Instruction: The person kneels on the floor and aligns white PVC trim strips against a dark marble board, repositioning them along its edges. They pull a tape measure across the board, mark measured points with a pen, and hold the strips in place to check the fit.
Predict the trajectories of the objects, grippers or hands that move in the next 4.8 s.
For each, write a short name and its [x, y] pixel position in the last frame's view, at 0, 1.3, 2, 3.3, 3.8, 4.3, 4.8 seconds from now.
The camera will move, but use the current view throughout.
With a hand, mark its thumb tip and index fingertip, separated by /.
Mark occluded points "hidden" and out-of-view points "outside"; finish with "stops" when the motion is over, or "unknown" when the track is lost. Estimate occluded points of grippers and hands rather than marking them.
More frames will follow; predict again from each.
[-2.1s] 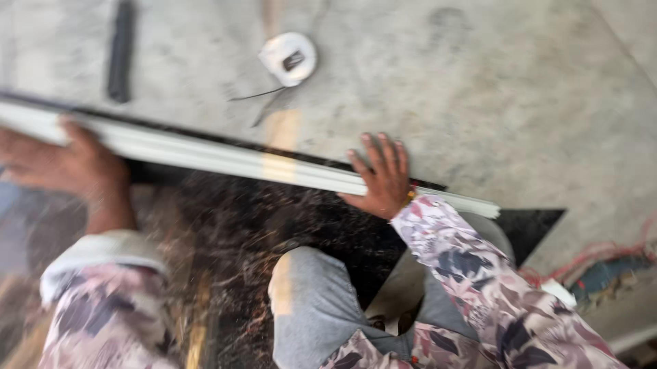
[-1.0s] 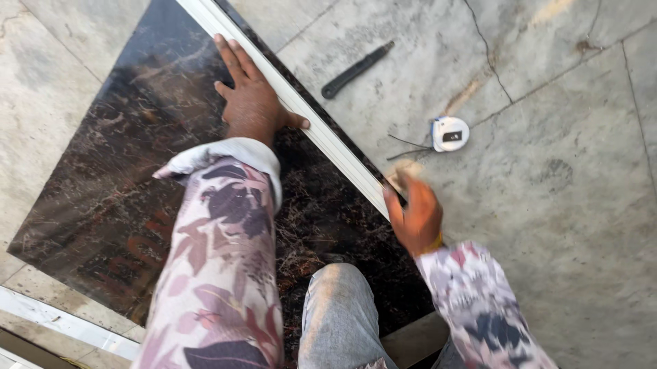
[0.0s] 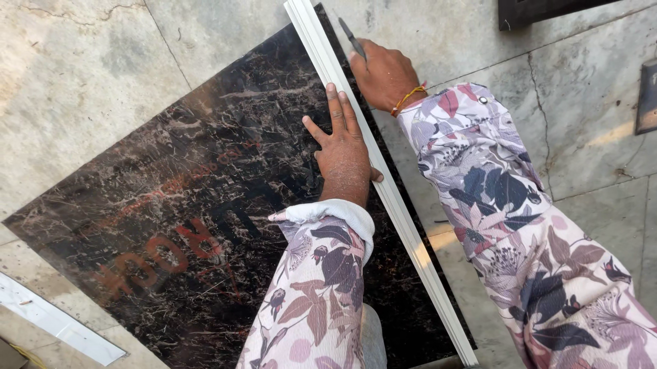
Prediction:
black utility knife: [356, 46] [353, 79] [329, 23] [431, 254] [353, 78] [356, 87] [450, 301]
right hand: [350, 53]/[356, 39] [353, 103]/[370, 93] [328, 6]/[334, 59] [434, 261]/[433, 275] [352, 66]/[358, 107] [354, 81]/[365, 119] [450, 297]/[446, 302]

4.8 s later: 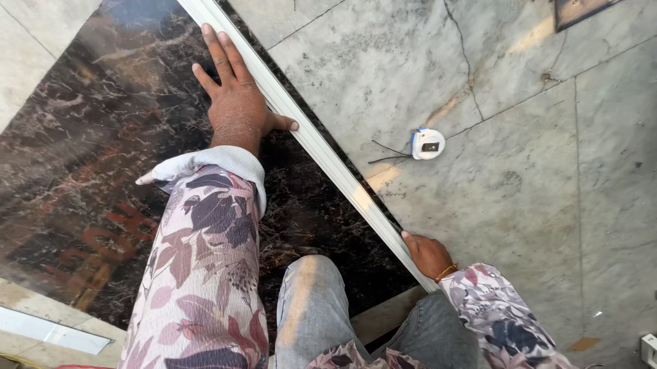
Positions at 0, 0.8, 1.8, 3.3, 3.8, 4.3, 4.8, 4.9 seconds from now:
white PVC trim strip: [287, 111] [285, 110] [291, 119] [327, 162] [324, 160] [325, 162] stops
black utility knife: [401, 235] [368, 193] [414, 246] [421, 261] [389, 226] [408, 253] [434, 284] [443, 296]
left hand: [296, 127]/[223, 39] [295, 125]/[217, 29] [358, 207]/[317, 148] [404, 260]/[364, 216] stops
right hand: [403, 231]/[404, 237] [373, 196]/[377, 212] [388, 245]/[409, 256] [402, 262]/[415, 267] [391, 226]/[389, 237] [409, 256]/[410, 266] [435, 288]/[435, 293] [444, 294]/[447, 301]

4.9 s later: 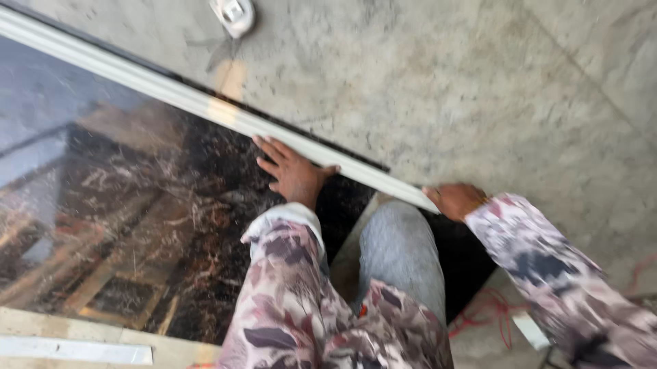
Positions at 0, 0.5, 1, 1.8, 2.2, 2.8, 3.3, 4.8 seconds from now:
white PVC trim strip: [169, 92] [162, 87] [174, 92] [170, 91] [179, 97] [198, 50] outside [173, 238]
black utility knife: [427, 192] [289, 127] [404, 182] [264, 117] [436, 192] [367, 132] [321, 17] [211, 185]
left hand: [339, 161]/[265, 134] [333, 160]/[264, 135] [338, 164]/[262, 137] [328, 154]/[263, 132] [339, 165]/[265, 137] [339, 129]/[278, 94] [171, 159]/[120, 193] [163, 250]/[171, 255]
right hand: [422, 188]/[439, 196] [279, 124]/[305, 142] [402, 181]/[419, 191] [259, 132]/[270, 121] [425, 194]/[443, 199] [366, 148]/[372, 121] [316, 61]/outside [225, 170]/[191, 172]

